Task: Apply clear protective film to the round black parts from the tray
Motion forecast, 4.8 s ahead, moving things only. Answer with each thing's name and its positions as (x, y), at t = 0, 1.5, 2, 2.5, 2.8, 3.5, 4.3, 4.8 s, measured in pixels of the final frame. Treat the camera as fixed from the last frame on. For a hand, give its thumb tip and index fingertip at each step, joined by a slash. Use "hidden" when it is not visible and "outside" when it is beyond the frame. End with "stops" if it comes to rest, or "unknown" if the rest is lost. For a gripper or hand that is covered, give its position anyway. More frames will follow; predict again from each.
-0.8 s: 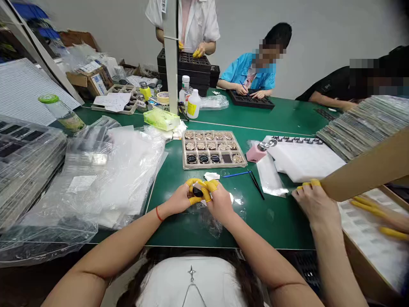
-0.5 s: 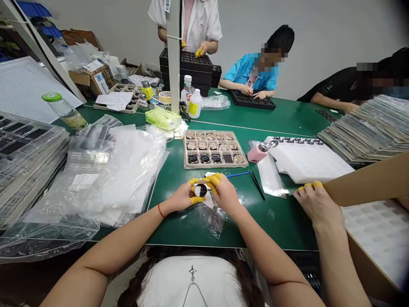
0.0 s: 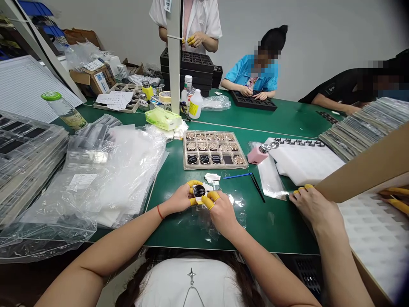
round black watch part: (199, 191) (227, 159) stops
round black watch part: (238, 159) hidden hidden hidden (200, 198) stops
small white wiping cloth: (212, 179) (212, 179) (212, 179) (210, 184) (210, 186) (208, 191) (217, 184) (282, 141)
small white and yellow card: (201, 200) (228, 187) stops
left hand: (205, 202)/(204, 186) (195, 181)/(193, 171) (205, 195)/(204, 184) (208, 196)/(207, 186) (207, 208)/(204, 188) (201, 212)/(203, 195) (203, 213)/(207, 198) (204, 211)/(207, 197)
right hand: (209, 201)/(202, 202) (239, 150)/(242, 152) unknown

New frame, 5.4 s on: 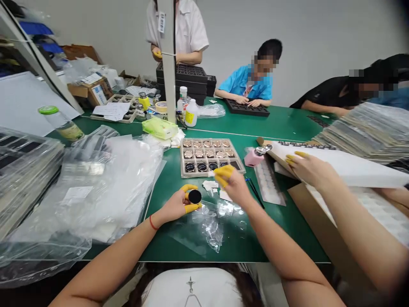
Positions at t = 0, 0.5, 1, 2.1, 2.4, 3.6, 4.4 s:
small white wiping cloth: (214, 173) (192, 194) (192, 212) (211, 186) (209, 183) stops
left hand: (201, 207)/(198, 191) (199, 206)/(197, 190) (200, 206)/(197, 190) (194, 200)/(192, 184) (194, 200)/(193, 186) (200, 207)/(200, 191) (200, 207)/(200, 192)
right hand: (218, 174)/(214, 171) (198, 199)/(190, 195) (202, 203)/(193, 202) (217, 199)/(214, 189) (221, 193)/(220, 194) (200, 194)/(199, 195) (201, 194)/(200, 195)

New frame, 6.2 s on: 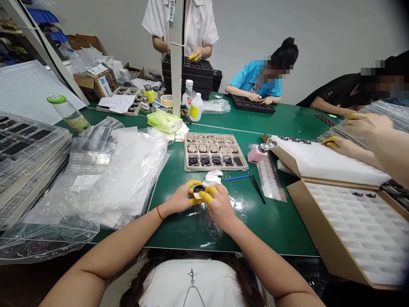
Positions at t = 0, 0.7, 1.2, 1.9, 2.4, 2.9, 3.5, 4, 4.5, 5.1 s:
small white and yellow card: (231, 186) (231, 186) (231, 186) (231, 186) (231, 186) (239, 193) (204, 200) (202, 191) (209, 188) (241, 188)
right hand: (209, 197)/(199, 196) (208, 197)/(200, 194) (227, 197)/(222, 191) (205, 193)/(200, 188) (205, 192)/(201, 194) (239, 194)/(241, 193) (212, 204)/(204, 200) (212, 200)/(204, 194) (215, 189)/(208, 184) (212, 185)/(210, 173)

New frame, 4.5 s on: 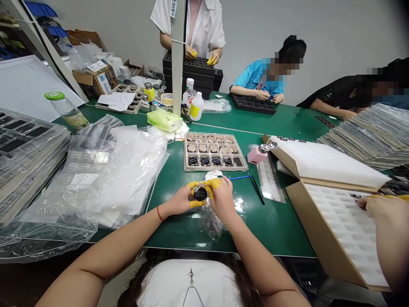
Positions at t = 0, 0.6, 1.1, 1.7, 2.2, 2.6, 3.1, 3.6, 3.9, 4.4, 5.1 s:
round black watch part: (200, 194) (203, 193) (237, 159) stops
round black watch part: (224, 149) (224, 149) (224, 149) (226, 148) (198, 192) (200, 195) (198, 191) (198, 189) (197, 189) (196, 189) (194, 184)
small white wiping cloth: (213, 175) (213, 175) (213, 175) (213, 175) (213, 175) (213, 175) (214, 180) (210, 182) (201, 181) (204, 181) (209, 176)
small white and yellow card: (208, 188) (240, 189) stops
left hand: (206, 204)/(205, 188) (207, 203)/(206, 183) (202, 191)/(204, 186) (201, 189)/(202, 182) (206, 200)/(204, 180) (206, 203)/(206, 187) (204, 200)/(202, 185) (204, 199)/(201, 183) (203, 199)/(201, 185) (202, 198)/(201, 183) (200, 192)/(198, 180)
right hand: (214, 189)/(207, 185) (212, 185)/(209, 173) (235, 151)/(233, 149) (227, 149)/(227, 147) (205, 193)/(200, 189) (221, 196)/(218, 193) (218, 179)/(216, 179) (212, 185)/(212, 186) (200, 188)/(195, 187) (200, 189)/(195, 187) (217, 177)/(213, 173)

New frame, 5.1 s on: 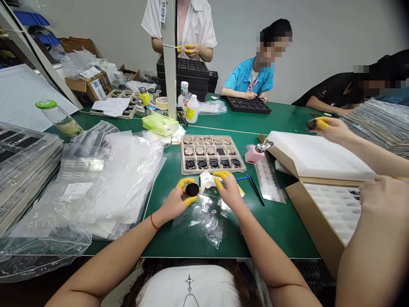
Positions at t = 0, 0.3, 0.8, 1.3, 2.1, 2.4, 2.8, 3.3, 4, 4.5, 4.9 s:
small white wiping cloth: (207, 180) (208, 181) (210, 179) (249, 159) (262, 147) (200, 184) (194, 194) (200, 192) (207, 180) stops
right hand: (214, 181)/(211, 177) (219, 181)/(216, 179) (214, 173)/(213, 173) (260, 151)/(255, 148) (263, 150)/(259, 147) (206, 188)/(196, 185) (202, 200)/(190, 196) (205, 195)/(196, 189) (211, 189)/(211, 190) (200, 188)/(200, 189) (200, 189)/(201, 191)

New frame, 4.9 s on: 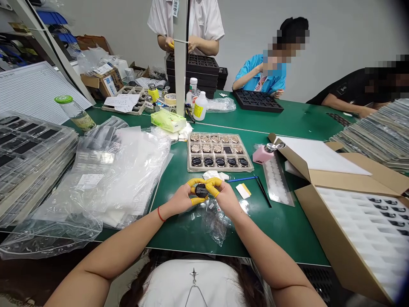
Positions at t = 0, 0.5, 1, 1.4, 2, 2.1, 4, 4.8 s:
round black watch part: (201, 190) (201, 190) (202, 191) (202, 191) (201, 191) (200, 190) (220, 148) (231, 151)
round black watch part: (217, 149) (217, 149) (217, 149) (217, 149) (217, 149) (217, 149) (217, 149) (211, 197)
small white and yellow card: (243, 190) (243, 190) (242, 190) (214, 190) (201, 189) (200, 195) (235, 194) (235, 194)
right hand: (206, 186)/(206, 188) (205, 186)/(206, 189) (243, 191)/(247, 189) (219, 193)/(215, 191) (212, 194)/(202, 189) (210, 198)/(200, 196) (217, 149)/(218, 147) (211, 192)/(208, 186)

